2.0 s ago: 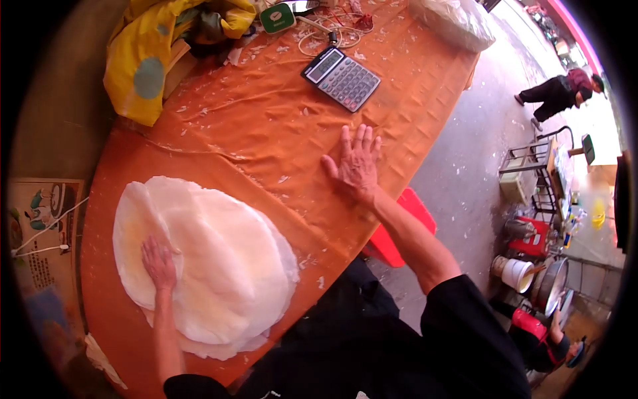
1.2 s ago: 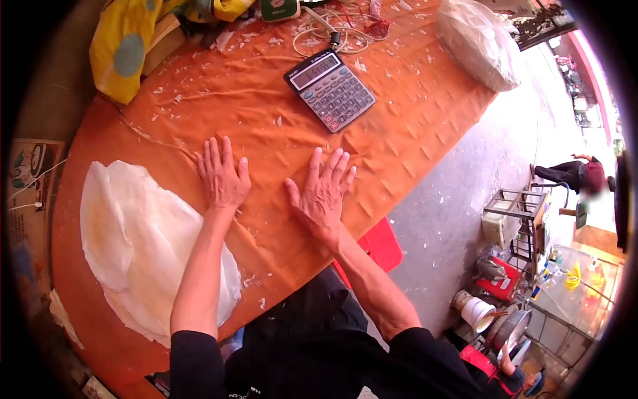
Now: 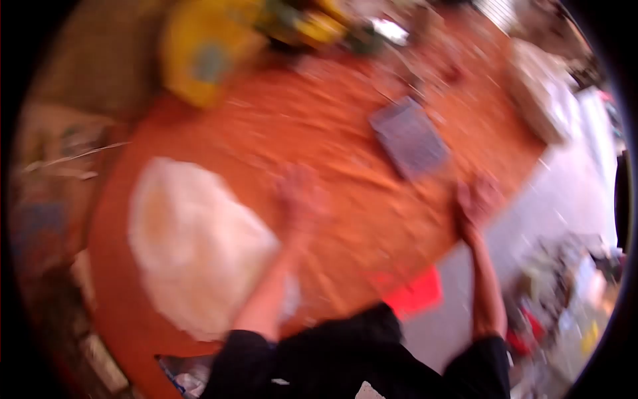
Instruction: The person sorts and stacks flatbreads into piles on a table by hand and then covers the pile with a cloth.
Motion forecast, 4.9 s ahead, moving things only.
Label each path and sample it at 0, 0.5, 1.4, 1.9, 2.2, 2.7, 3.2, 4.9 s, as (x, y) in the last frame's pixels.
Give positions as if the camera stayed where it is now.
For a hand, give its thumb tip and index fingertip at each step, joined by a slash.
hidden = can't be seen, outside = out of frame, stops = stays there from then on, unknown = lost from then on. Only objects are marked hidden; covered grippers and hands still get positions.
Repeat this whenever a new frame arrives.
right hand: (464, 185)/(480, 174) (474, 186)/(496, 173) (471, 186)/(495, 176) (469, 189)/(493, 179) (471, 187)/(494, 178) (465, 187)/(483, 174) stops

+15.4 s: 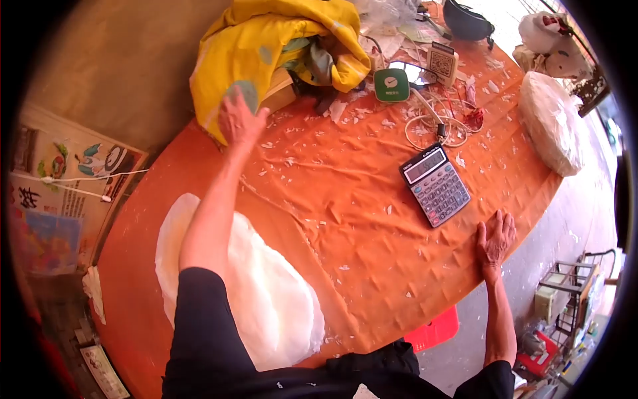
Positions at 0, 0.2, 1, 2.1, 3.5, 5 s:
yellow patterned cloth: (267, 55) (267, 57) (229, 197) (290, 295) (308, 320) (225, 312)
left hand: (264, 108)/(236, 85) (236, 92)/(226, 85) (189, 304)/(184, 293) (350, 383)/(353, 379) (240, 358)/(251, 359) (183, 354)/(187, 345)
right hand: (483, 224)/(501, 211) (483, 225)/(501, 211) (484, 224)/(500, 211) (483, 223)/(500, 211) (509, 352)/(505, 333) (354, 324)/(354, 314)

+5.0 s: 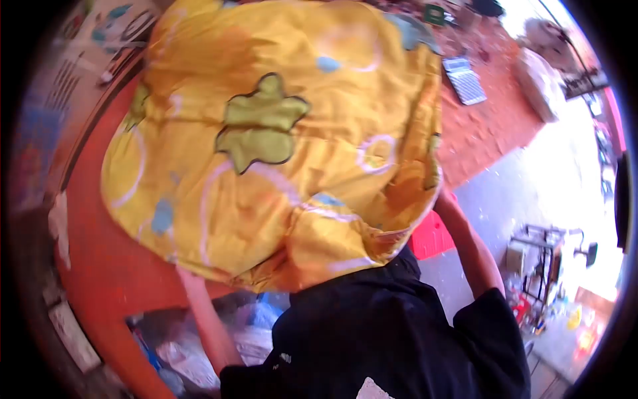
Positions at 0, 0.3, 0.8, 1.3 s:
yellow patterned cloth: (279, 145) (304, 138) (330, 117) (351, 105)
left hand: (176, 254)/(181, 243) (169, 244)/(164, 241) (325, 218)/(323, 200) (335, 206)/(340, 186)
right hand: (415, 167)/(411, 161) (429, 179)/(422, 175) (476, 126)/(480, 120) (470, 119)/(470, 100)

